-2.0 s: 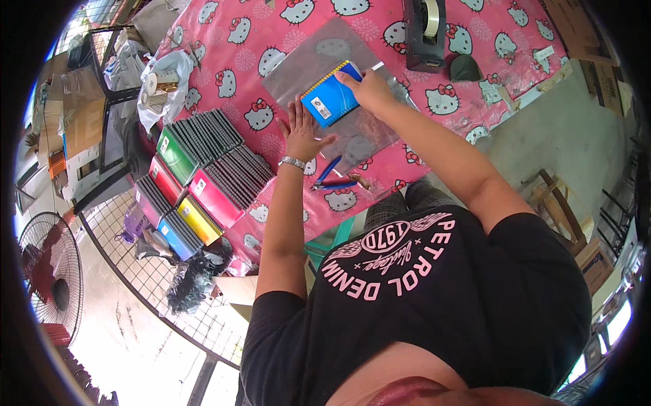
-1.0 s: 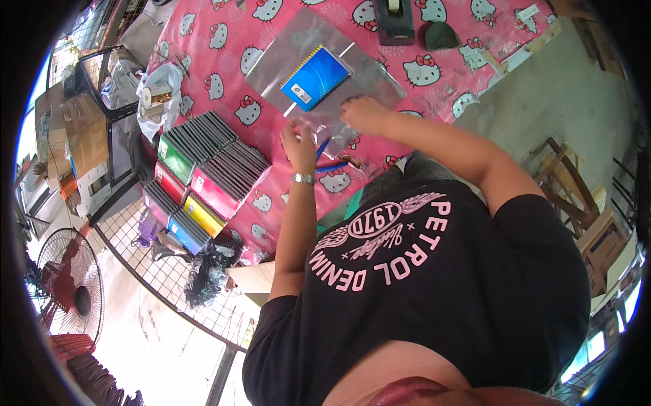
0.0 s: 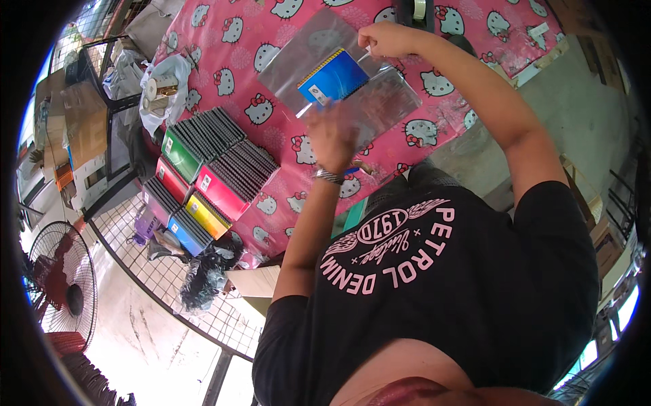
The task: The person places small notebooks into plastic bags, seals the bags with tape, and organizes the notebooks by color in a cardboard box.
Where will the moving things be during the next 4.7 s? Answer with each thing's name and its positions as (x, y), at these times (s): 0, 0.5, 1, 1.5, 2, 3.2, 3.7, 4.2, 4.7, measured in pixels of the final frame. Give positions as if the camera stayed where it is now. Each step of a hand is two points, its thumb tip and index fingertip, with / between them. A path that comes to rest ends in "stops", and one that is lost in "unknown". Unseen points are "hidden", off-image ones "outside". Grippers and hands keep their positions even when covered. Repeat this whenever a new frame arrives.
stack of small spiral notebooks with blue cover: (334, 78) (334, 78) (334, 78) (333, 83) (343, 74) (330, 77) (330, 81) (330, 83) (348, 111)
clear plastic wrapping sheet: (339, 81) (338, 81) (337, 80) (337, 84) (342, 78) (334, 77) (331, 78) (331, 81) (348, 109)
left hand: (351, 126)/(336, 103) (375, 117)/(348, 92) (363, 116)/(349, 93) (288, 106)/(282, 85) (329, 90)/(316, 71) (347, 95)/(324, 79) (345, 100)/(331, 82) (345, 117)/(325, 100) (323, 120)/(318, 104)
right hand: (375, 56)/(367, 48) (301, 74)/(319, 70) (304, 49)/(302, 47) (332, 88)/(323, 81) (367, 40)/(358, 33) (426, 54)/(425, 54) (333, 84)/(335, 74) (329, 67)/(319, 48) (353, 73)/(356, 93)

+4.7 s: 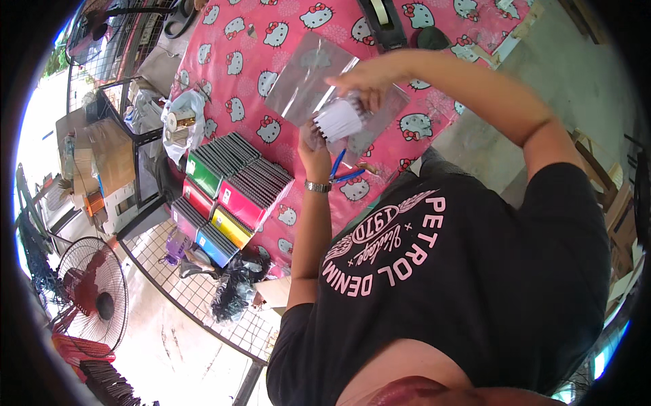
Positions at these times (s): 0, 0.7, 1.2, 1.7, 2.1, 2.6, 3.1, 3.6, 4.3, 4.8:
stack of small spiral notebooks with blue cover: (339, 119) (352, 121) (354, 123) (348, 119) (348, 120) (350, 118) (348, 135) (354, 113) (357, 118) (358, 127)
clear plastic wrapping sheet: (339, 117) (352, 115) (353, 118) (351, 112) (351, 115) (353, 115) (348, 135) (355, 111) (355, 114) (357, 124)
left hand: (322, 132)/(315, 118) (334, 120)/(339, 108) (343, 141)/(344, 129) (340, 128)/(332, 124) (340, 129)/(331, 114) (342, 126)/(335, 112) (365, 159)/(367, 155) (345, 128)/(327, 111) (341, 119)/(341, 104) (344, 143)/(351, 125)
right hand: (328, 84)/(343, 102) (361, 117)/(354, 108) (364, 139)/(364, 128) (374, 55)/(377, 56) (397, 59)/(397, 63) (348, 114)/(352, 93) (341, 141)/(315, 117) (369, 118)/(359, 93) (359, 110)/(349, 101) (382, 132)/(371, 120)

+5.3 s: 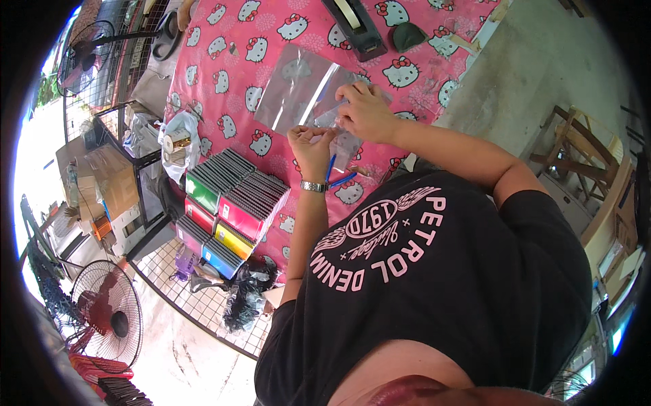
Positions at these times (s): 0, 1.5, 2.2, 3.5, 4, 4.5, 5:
purple spiral notebook: hidden hidden hidden (187, 258) (191, 227) (191, 227) (191, 254)
red spiral notebook: hidden hidden hidden (197, 234) (196, 216) (200, 191) (200, 195)
left hand: (333, 132)/(325, 130) (341, 140)/(329, 116) (319, 165)/(315, 156) (209, 279)/(207, 274) (195, 226)/(191, 230) (192, 227)/(191, 227) (191, 257)/(187, 253)
right hand: (342, 123)/(346, 119) (365, 125)/(346, 99) unknown

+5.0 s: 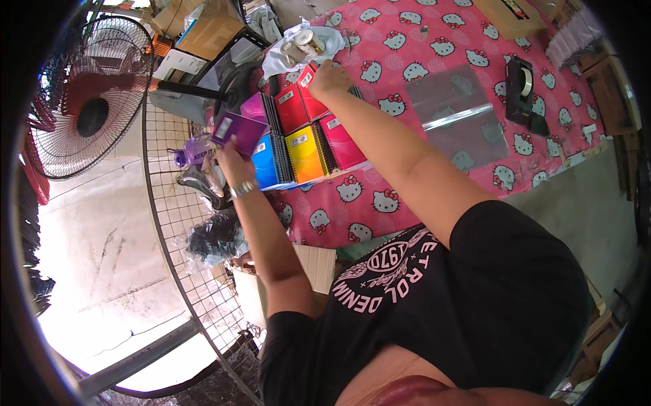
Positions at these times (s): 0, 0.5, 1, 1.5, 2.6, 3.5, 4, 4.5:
stack of small spiral notebooks with blue cover: hidden hidden hidden hidden (464, 133) (462, 141) (457, 124) (448, 115)
red spiral notebook: (315, 89) (304, 175) hidden hidden hidden hidden hidden hidden
pink spiral notebook: (344, 141) (348, 142) (313, 203) (326, 232) hidden hidden hidden hidden
yellow spiral notebook: (304, 154) (304, 154) (300, 156) (289, 219) hidden hidden hidden hidden
left hand: (234, 136)/(231, 131) (295, 177)/(294, 168) (294, 219)/(307, 202) (281, 244)/(294, 218) (464, 152)/(453, 118) (461, 158)/(453, 133) (446, 128)/(442, 105) (436, 115)/(427, 113)
right hand: (320, 78)/(334, 65) (320, 127)/(335, 94) (301, 160)/(304, 130) (282, 207)/(271, 174) (481, 155)/(481, 119) (479, 155)/(481, 119) (460, 114)/(473, 103) (463, 120)/(472, 112)

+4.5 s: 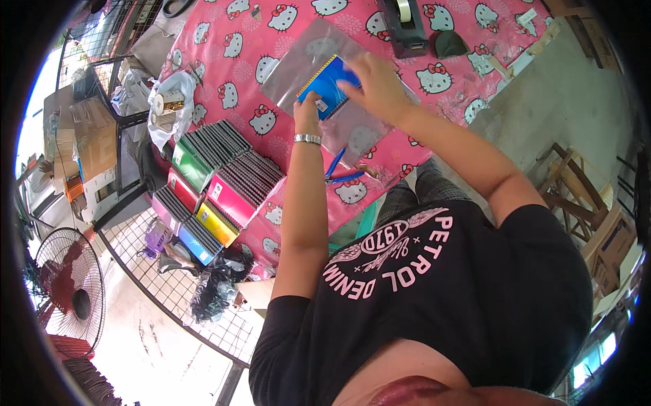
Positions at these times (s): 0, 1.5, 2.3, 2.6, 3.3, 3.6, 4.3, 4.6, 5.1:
stack of small spiral notebooks with blue cover: (330, 88) (336, 84) (336, 84) (331, 88) (337, 76) (338, 79) (328, 83) (326, 84) (333, 85)
clear plastic wrapping sheet: (336, 93) (342, 88) (341, 85) (337, 91) (342, 79) (340, 77) (328, 81) (326, 82) (333, 85)
left hand: (317, 95)/(310, 94) (373, 113)/(349, 89) (360, 110)/(344, 90) (311, 84)/(302, 70) (323, 88)/(320, 78) (324, 88)/(324, 82) (340, 103)/(321, 81) (342, 102)/(327, 85) (344, 115)/(328, 93)
right hand: (341, 94)/(351, 76) (321, 44)/(320, 37) (307, 55)/(301, 50) (333, 82)/(322, 76) (348, 118)/(340, 95) (333, 129)/(326, 99) (416, 65)/(418, 69) (335, 82)/(340, 84) (335, 76)/(328, 55)

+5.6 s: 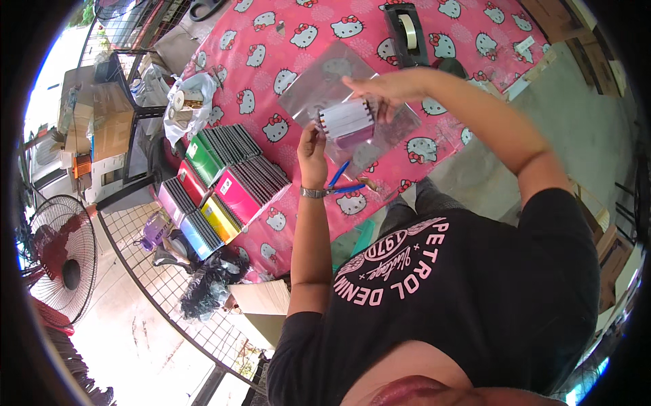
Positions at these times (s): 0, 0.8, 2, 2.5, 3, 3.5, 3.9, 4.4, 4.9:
stack of small spiral notebooks with blue cover: (346, 122) (362, 142) (357, 136) (356, 135) (348, 152) (379, 131) (378, 132) (376, 136) (374, 138)
clear plastic wrapping sheet: (346, 119) (361, 138) (361, 136) (362, 136) (348, 152) (379, 131) (377, 128) (376, 132) (375, 135)
left hand: (327, 136)/(324, 121) (352, 146)/(355, 135) (354, 146)/(348, 128) (352, 144)/(348, 128) (335, 162)/(337, 162) (364, 138)/(357, 115) (330, 127)/(331, 107) (359, 133)/(364, 117) (369, 132)/(371, 120)
right hand: (348, 83)/(351, 105) (376, 146)/(368, 136) (417, 83)/(416, 87) (359, 137)/(369, 111) (351, 161)/(327, 127) (390, 148)/(391, 102) (401, 120)/(394, 103) (391, 133)/(378, 115) (382, 133)/(382, 126)

